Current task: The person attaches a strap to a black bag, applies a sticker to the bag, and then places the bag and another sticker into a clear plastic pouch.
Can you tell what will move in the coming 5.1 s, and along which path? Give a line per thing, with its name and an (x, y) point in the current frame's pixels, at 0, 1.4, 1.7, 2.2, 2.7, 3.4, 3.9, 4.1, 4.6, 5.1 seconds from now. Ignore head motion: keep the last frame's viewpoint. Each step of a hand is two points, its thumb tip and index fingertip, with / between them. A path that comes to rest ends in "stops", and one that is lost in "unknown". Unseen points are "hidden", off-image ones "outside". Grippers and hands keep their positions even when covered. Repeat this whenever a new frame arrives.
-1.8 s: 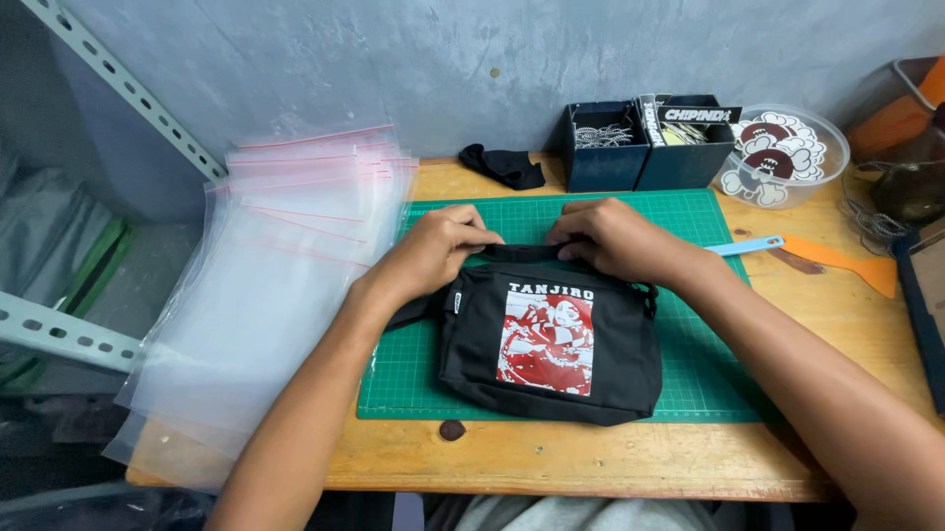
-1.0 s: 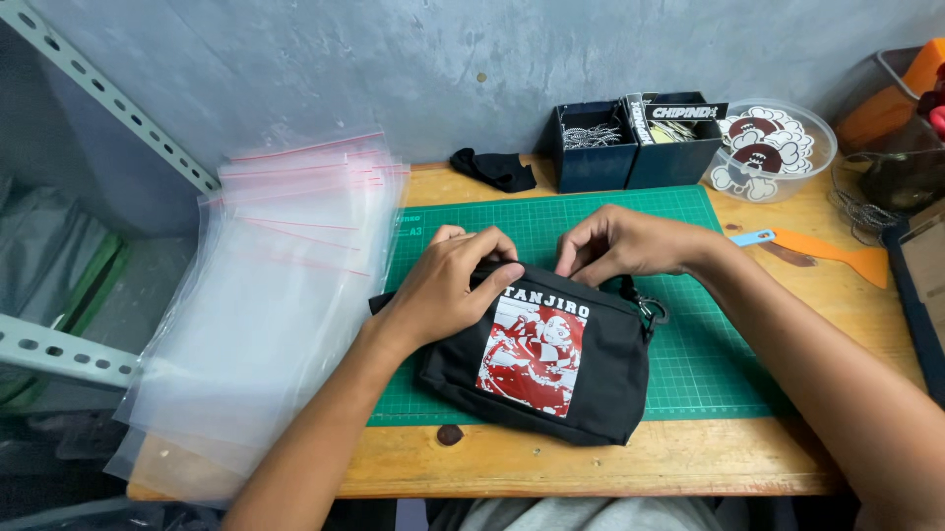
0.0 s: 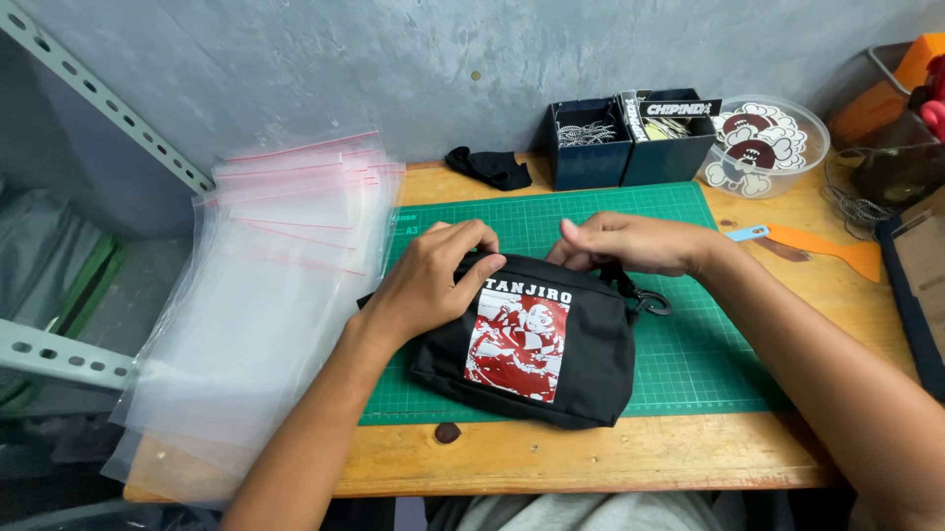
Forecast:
black Tanjiro print bag: (521, 341) (505, 296) (501, 301) (496, 300) (496, 300) (496, 300) (496, 300) (491, 294) stops
small metal ball chain: hidden hidden hidden hidden (585, 111) (592, 186) (598, 258) (612, 278) hidden hidden
left hand: (502, 258)/(491, 258) (545, 287)/(536, 256) (541, 216)/(537, 211) (578, 120)/(576, 126) (582, 111)/(579, 120) (598, 222)/(589, 230) (600, 265)/(596, 263) (600, 290)/(598, 285) (599, 312)/(594, 299) (603, 331)/(605, 301)
right hand: (547, 223)/(545, 287) (565, 257)/(559, 260) (606, 150)/(609, 145) (605, 129)/(609, 127) (613, 103)/(611, 111) (638, 191)/(615, 180) (607, 260)/(595, 240) (619, 266)/(612, 256) (618, 302)/(612, 299) (612, 317)/(616, 307)

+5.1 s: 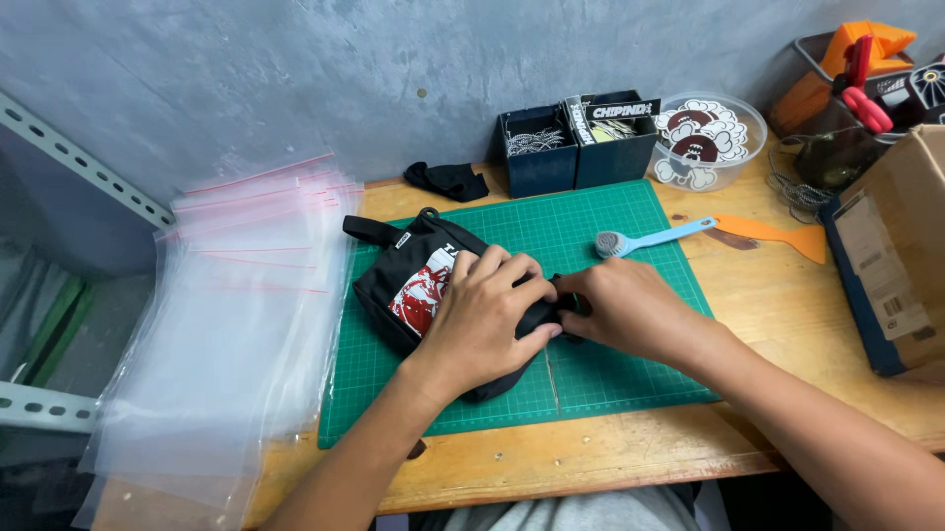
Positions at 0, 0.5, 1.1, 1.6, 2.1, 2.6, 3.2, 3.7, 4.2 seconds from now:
left hand: (551, 331)/(550, 302) (541, 331)/(540, 292) (542, 310)/(535, 298) (543, 306)/(538, 305) stops
right hand: (566, 317)/(570, 307) (559, 299)/(553, 288) (556, 302)/(550, 296) (562, 300)/(561, 296) (564, 277)/(552, 272) (556, 287)/(557, 291) stops

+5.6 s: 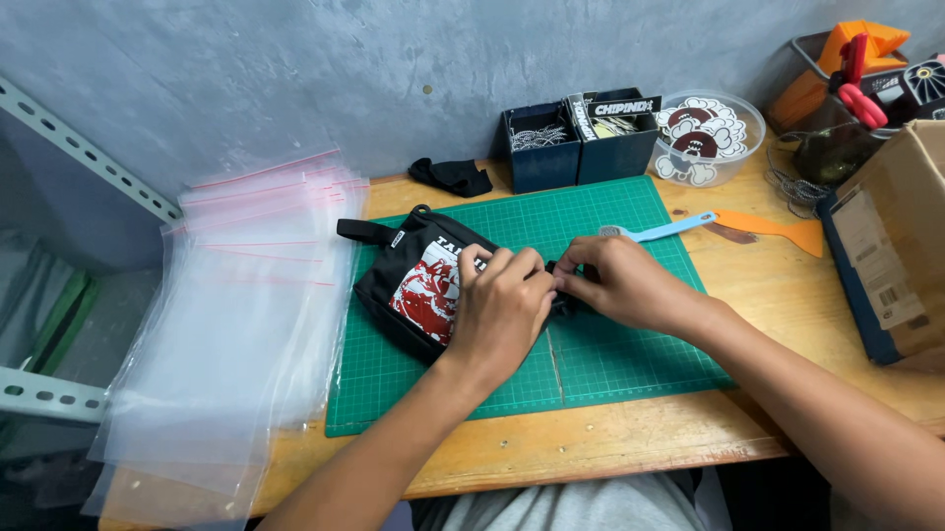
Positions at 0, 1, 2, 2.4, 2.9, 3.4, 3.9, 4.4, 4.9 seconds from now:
black Tanjiro print bag: (449, 299) (449, 299) (449, 300) (450, 296) (475, 288) (524, 266) (528, 250) (464, 291) (429, 326)
skull and crossbones sticker tag: hidden hidden hidden hidden hidden (692, 156) (702, 122) (619, 196) (569, 261)
small metal ball chain: hidden (562, 255) (569, 264) (570, 259) (616, 229) (654, 198) (615, 217) (571, 238) (524, 262)
left hand: (550, 296)/(546, 294) (555, 259)/(549, 258) (562, 281)/(565, 273) (561, 280)/(564, 266) (610, 240)/(618, 240) (656, 200)/(649, 215) (656, 193)/(645, 210) (594, 253)/(597, 266) (548, 286)/(554, 272)
right hand: (556, 281)/(564, 285) (564, 264)/(560, 264) (573, 258)/(565, 246) (576, 253)/(570, 244) (616, 219)/(614, 203) (710, 144)/(708, 124) (720, 118)/(717, 111) (634, 190)/(606, 161) (580, 245)/(550, 223)

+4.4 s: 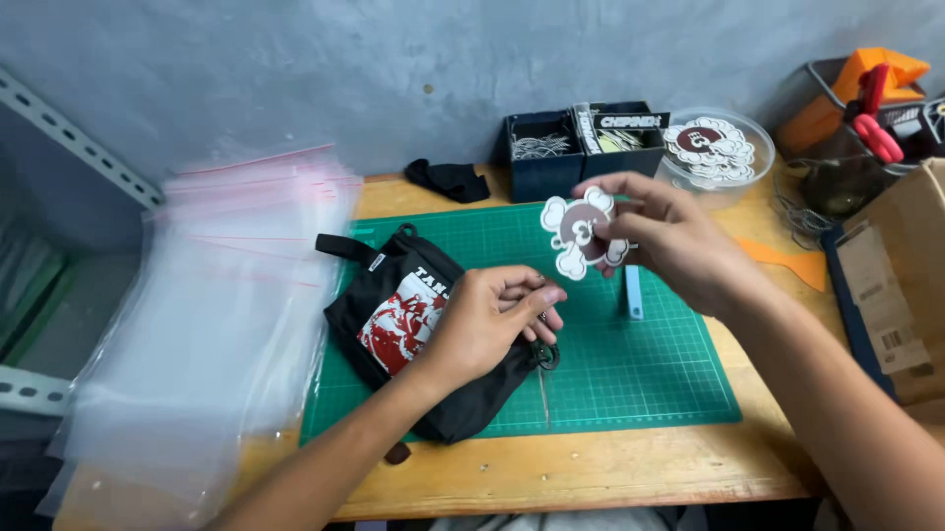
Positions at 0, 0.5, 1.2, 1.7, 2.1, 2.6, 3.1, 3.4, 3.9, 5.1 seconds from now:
black Tanjiro print bag: (425, 333) (389, 368) (390, 367) (388, 369) (389, 370) (391, 370) (391, 369) (390, 369) (392, 369) (385, 374)
skull and crossbones sticker tag: (585, 233) (535, 298) (536, 303) (535, 307) (534, 310) (530, 309) (524, 314) (525, 321) hidden (527, 339)
small metal ball chain: (538, 273) (488, 300) hidden hidden hidden hidden hidden hidden (505, 321) (511, 317)
left hand: (559, 293)/(563, 305) (513, 326)/(520, 310) (511, 327)/(499, 306) (515, 331)/(497, 266) (512, 330)/(501, 271) (513, 328)/(518, 301) (508, 328)/(512, 299) (511, 332)/(511, 291) (516, 327)/(524, 309) (515, 330)/(522, 322)
right hand: (599, 228)/(571, 197) (546, 284)/(515, 258) (547, 290)/(518, 267) (548, 296)/(518, 281) (546, 299)/(516, 287) (536, 305)/(516, 258) (515, 321)/(515, 313) (514, 322)/(514, 316) (515, 308)/(521, 308) (516, 309)/(513, 308)

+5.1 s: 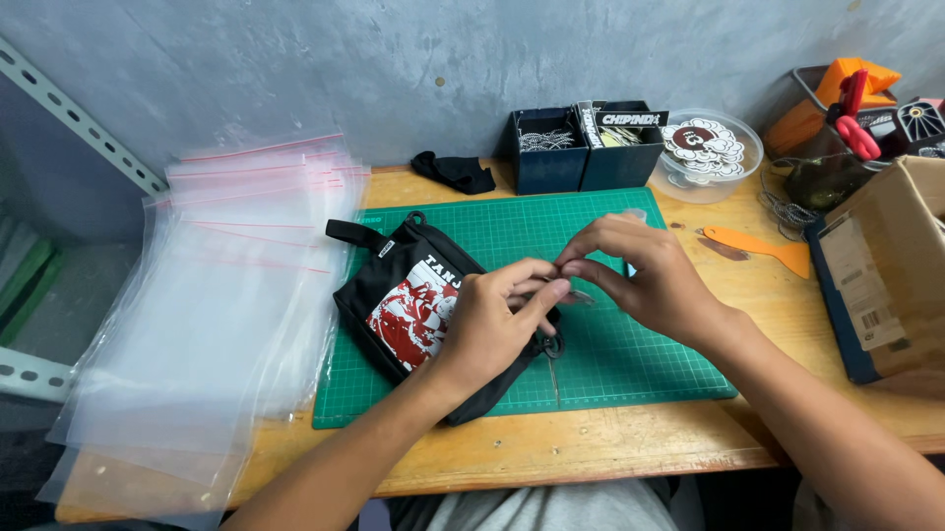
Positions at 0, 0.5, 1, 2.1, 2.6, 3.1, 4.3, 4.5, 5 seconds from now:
skull and crossbones sticker tag: (571, 296) (569, 303) (569, 291) (523, 321) (530, 323) (527, 324) (525, 321) stops
small metal ball chain: (558, 274) (560, 282) (553, 264) (550, 255) (558, 262) (558, 266) (543, 281) stops
left hand: (562, 286)/(568, 280) (554, 296)/(568, 289) (546, 272)/(560, 270) (546, 266)/(550, 274) (559, 273)/(557, 280) (552, 267)/(554, 286) (534, 286)/(531, 291) (529, 284)/(527, 288) (529, 287)/(535, 290)
right hand: (564, 267)/(562, 265) (560, 270)/(561, 273) (562, 275)/(532, 245) (567, 311)/(568, 306) (571, 260)/(561, 256) (571, 256)/(568, 258) (554, 291)/(550, 293) (553, 298)/(546, 290) (542, 289)/(541, 284)

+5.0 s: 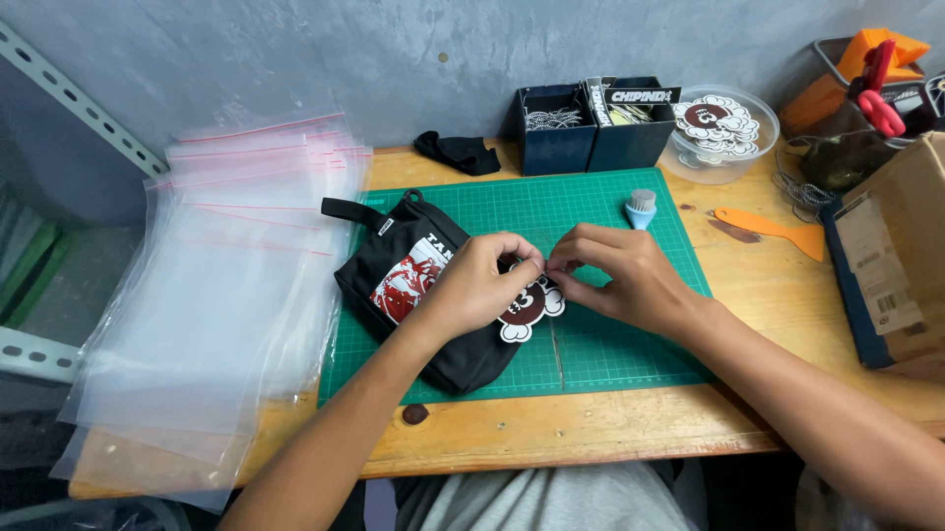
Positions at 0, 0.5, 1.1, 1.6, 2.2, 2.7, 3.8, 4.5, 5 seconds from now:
black Tanjiro print bag: (431, 295) (431, 295) (432, 295) (431, 296) (430, 295) (430, 296) (439, 301) (452, 297) (472, 298)
skull and crossbones sticker tag: (526, 302) (531, 304) (541, 306) (542, 306) (541, 307) (542, 309) (497, 303) (525, 288) (563, 292)
small metal ball chain: (543, 268) (545, 263) (546, 266) (547, 266) (548, 266) (543, 270) (522, 285) (537, 264) (564, 262)
left hand: (535, 271)/(541, 274) (535, 266)/(543, 261) (531, 261)/(549, 257) (529, 261)/(548, 254) (541, 269)/(552, 251) (536, 257)/(542, 255) (455, 220)/(448, 207) (465, 247)/(408, 209) (486, 290)/(435, 227)
right hand: (549, 273)/(548, 268) (553, 265)/(555, 259) (555, 264)/(554, 262) (556, 263)/(552, 265) (555, 264)/(555, 264) (551, 270)/(551, 267) (536, 294)/(528, 274) (547, 270)/(548, 236) (579, 260)/(580, 226)

